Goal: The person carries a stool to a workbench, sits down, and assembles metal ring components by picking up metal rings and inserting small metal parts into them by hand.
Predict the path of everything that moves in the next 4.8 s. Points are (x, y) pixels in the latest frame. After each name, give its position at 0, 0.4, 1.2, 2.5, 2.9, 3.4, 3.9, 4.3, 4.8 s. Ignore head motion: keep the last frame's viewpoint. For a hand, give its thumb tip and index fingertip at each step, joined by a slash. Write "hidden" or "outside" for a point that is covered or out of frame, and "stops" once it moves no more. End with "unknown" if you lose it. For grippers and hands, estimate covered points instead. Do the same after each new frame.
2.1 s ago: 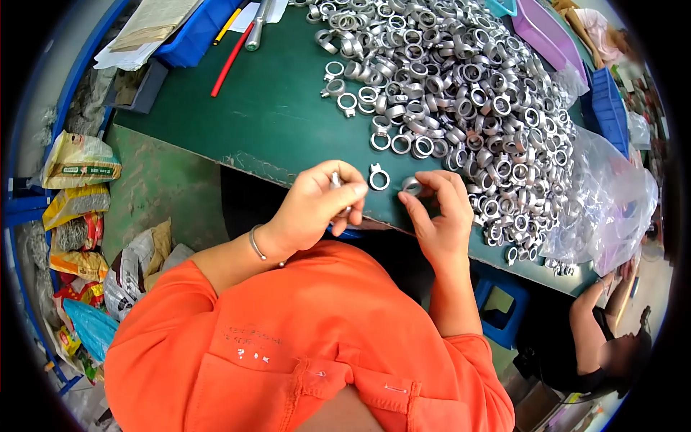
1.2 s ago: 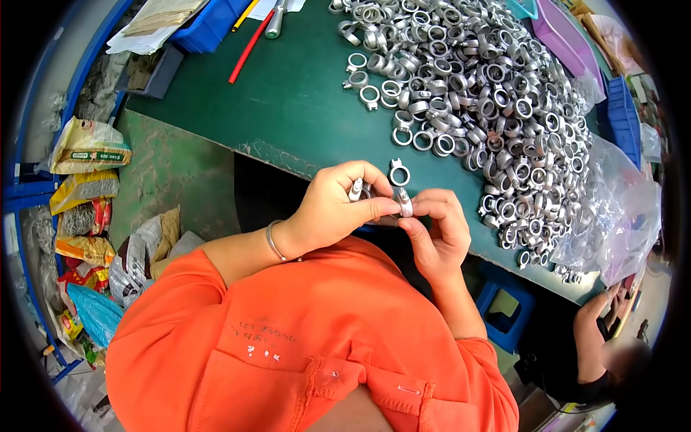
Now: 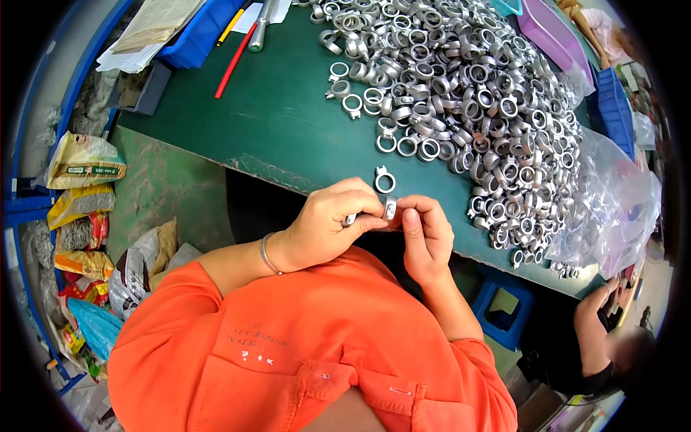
silver metal ring: (384, 181) (384, 181) (384, 181) (384, 181) (384, 181) (390, 212) (404, 215) (410, 218) (392, 209)
left hand: (379, 222)/(378, 213) (379, 223)/(379, 218) (375, 214)/(380, 206) (329, 202)/(344, 201) (346, 179)/(361, 184) (353, 248)/(360, 248) (382, 226)/(384, 220) (384, 221)/(386, 210) (375, 192)/(381, 205)
right hand: (407, 211)/(398, 203) (400, 211)/(395, 201) (397, 214)/(402, 201) (391, 205)/(393, 174) (423, 204)/(419, 192) (393, 224)/(395, 218) (418, 213)/(412, 200) (405, 224)/(410, 198) (429, 168)/(433, 155)

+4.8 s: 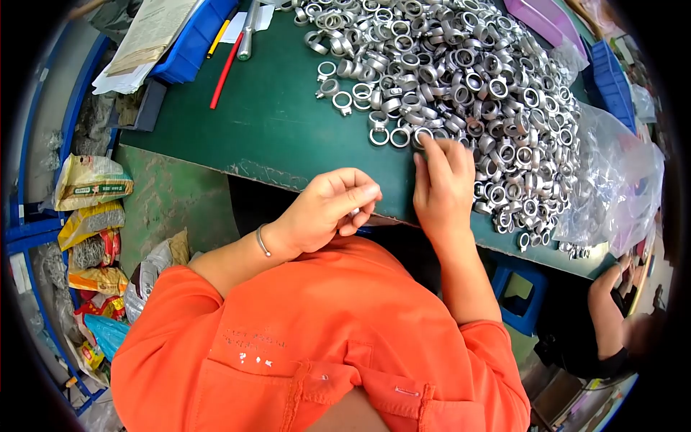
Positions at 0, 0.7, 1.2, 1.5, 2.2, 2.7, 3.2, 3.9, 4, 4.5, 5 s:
silver metal ring: (379, 200) (354, 190) (358, 203) (355, 200) (349, 202) (344, 197) (343, 199) (332, 175) (327, 176) (325, 174) (339, 182)
silver metal ring: (423, 138) (393, 190) (397, 202) (394, 202) (391, 200) (389, 203) (387, 202) (392, 171) (409, 120) hidden hidden
silver metal ring: hidden (414, 155) (414, 155) (414, 155) (414, 155) (414, 155) (414, 155) (414, 155) (414, 155) (414, 155) (392, 185)
left hand: (369, 185)/(376, 197) (385, 200)/(384, 197) (385, 214)/(385, 202) (386, 212)/(385, 198) (382, 209)/(385, 195) (376, 197)/(383, 193) (377, 198)/(384, 190) (366, 169)/(377, 169) (365, 170)/(375, 171) (362, 169)/(370, 173) (374, 183)/(378, 186)
right hand: (422, 156)/(425, 143) (397, 199)/(398, 193) (404, 197)/(394, 187) (402, 194)/(403, 197) (401, 195)/(398, 195) (396, 199)/(396, 203) (391, 205)/(396, 203) (396, 180)/(398, 173) (413, 124)/(414, 120) (445, 118)/(446, 111) (392, 202)/(395, 193)

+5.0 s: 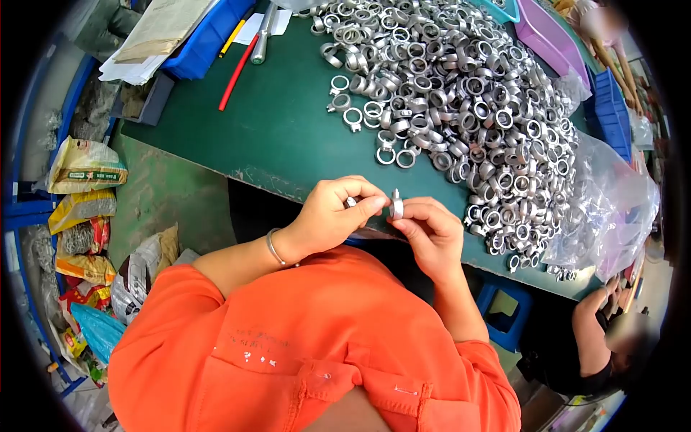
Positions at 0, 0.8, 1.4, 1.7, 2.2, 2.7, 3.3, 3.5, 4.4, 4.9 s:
silver metal ring: (351, 202) (354, 221) hidden hidden hidden hidden hidden hidden hidden hidden
silver metal ring: (406, 158) (406, 158) (407, 169) (403, 192) (405, 195) (408, 188) (391, 180) (373, 173) hidden hidden
silver metal ring: (385, 154) (385, 154) (385, 154) (385, 154) (385, 154) (385, 154) (385, 154) (385, 154) (405, 183) (398, 191)
left hand: (380, 202)/(383, 205) (385, 226)/(388, 216) (382, 198)/(381, 201) (393, 193)/(394, 199) (394, 200)/(394, 201) (400, 191)/(397, 183) (377, 184)/(385, 168) (364, 184)/(361, 151) (380, 170)/(379, 182) (389, 201)/(389, 192)
right hand: (394, 221)/(399, 213) (407, 207)/(394, 199) (404, 179)/(410, 170) (401, 208)/(405, 201) (401, 213)/(425, 203) (403, 205)/(428, 193) (400, 200)/(405, 201) (398, 160)/(397, 146) (399, 197)/(408, 180) (427, 182)/(409, 173)

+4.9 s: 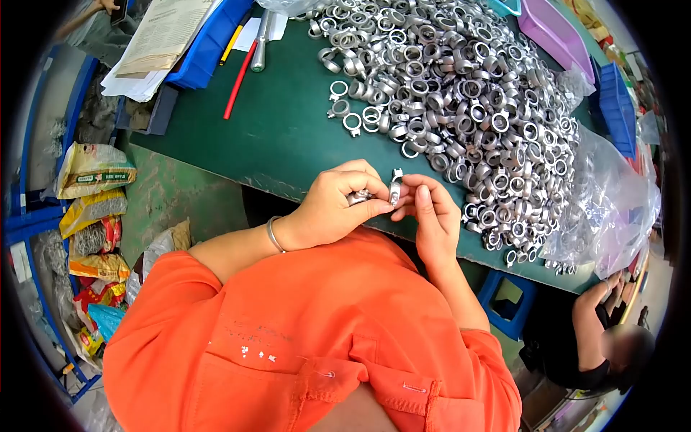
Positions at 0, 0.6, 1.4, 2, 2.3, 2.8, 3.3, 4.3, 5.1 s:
silver metal ring: (397, 176) (397, 176) (397, 176) (396, 189) (399, 191) (357, 196) hidden hidden hidden
silver metal ring: hidden hidden hidden hidden hidden hidden (399, 186) (414, 196) (417, 186)
left hand: (386, 206)/(385, 199) (389, 211)/(389, 204) (382, 188)/(396, 190) (385, 199)/(386, 198) (387, 204)/(387, 197) (343, 177)/(367, 178) (323, 188)/(335, 192) (401, 192)/(398, 192) (412, 177)/(411, 179)
right hand: (421, 187)/(405, 179) (410, 190)/(397, 192) (398, 204)/(411, 191) (396, 204)/(401, 201) (413, 192)/(408, 181) (387, 202)/(383, 198) (400, 200)/(405, 193) (409, 211)/(437, 194) (412, 202)/(434, 183)

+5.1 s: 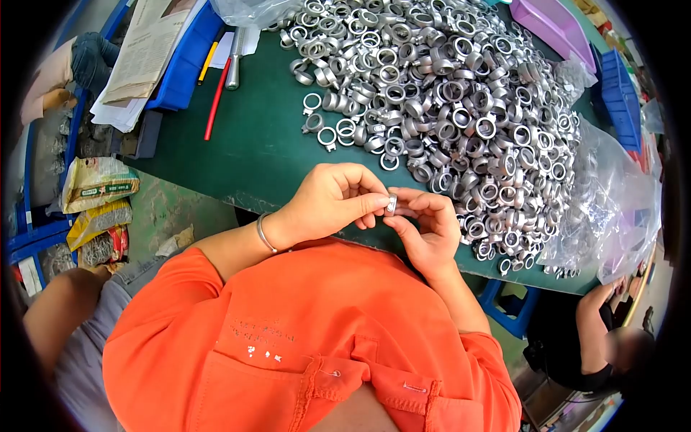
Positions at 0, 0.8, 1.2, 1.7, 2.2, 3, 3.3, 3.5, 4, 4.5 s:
silver metal ring: (391, 204) (394, 197) (428, 135) hidden hidden hidden hidden hidden hidden hidden
left hand: (384, 197)/(384, 198) (375, 180)/(386, 184) (350, 136)/(350, 141) (339, 133)/(339, 132) (348, 155)/(348, 130) (345, 165)/(355, 136) (345, 165)/(357, 135) (347, 165)/(362, 134) (350, 163)/(362, 136) (347, 149)/(353, 133)
right hand: (388, 220)/(410, 199) (387, 206)/(402, 185) (422, 154)/(436, 119) outside (376, 89)/(380, 89) unknown

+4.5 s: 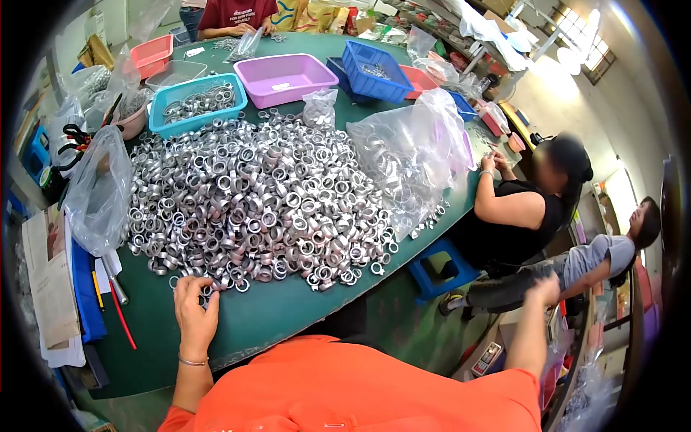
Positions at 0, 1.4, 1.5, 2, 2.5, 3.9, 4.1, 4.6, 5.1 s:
silver metal ring: hidden hidden hidden hidden hidden (260, 310) (261, 319) stops
left hand: (212, 297)/(207, 286) (176, 263)/(162, 247) (160, 238)/(143, 224) (173, 273)/(167, 260) (205, 303)/(197, 296) (244, 327)/(238, 316) (251, 325)/(250, 317) (254, 329)/(256, 330) (256, 332)/(256, 331)
right hand: (552, 270)/(548, 273) (240, 318)/(229, 303) (237, 335)/(221, 318) (233, 332)/(222, 317) (438, 416)/(461, 421) (266, 314)/(262, 301) (263, 326)/(259, 312) (268, 334)/(267, 328) (266, 326)/(260, 320)

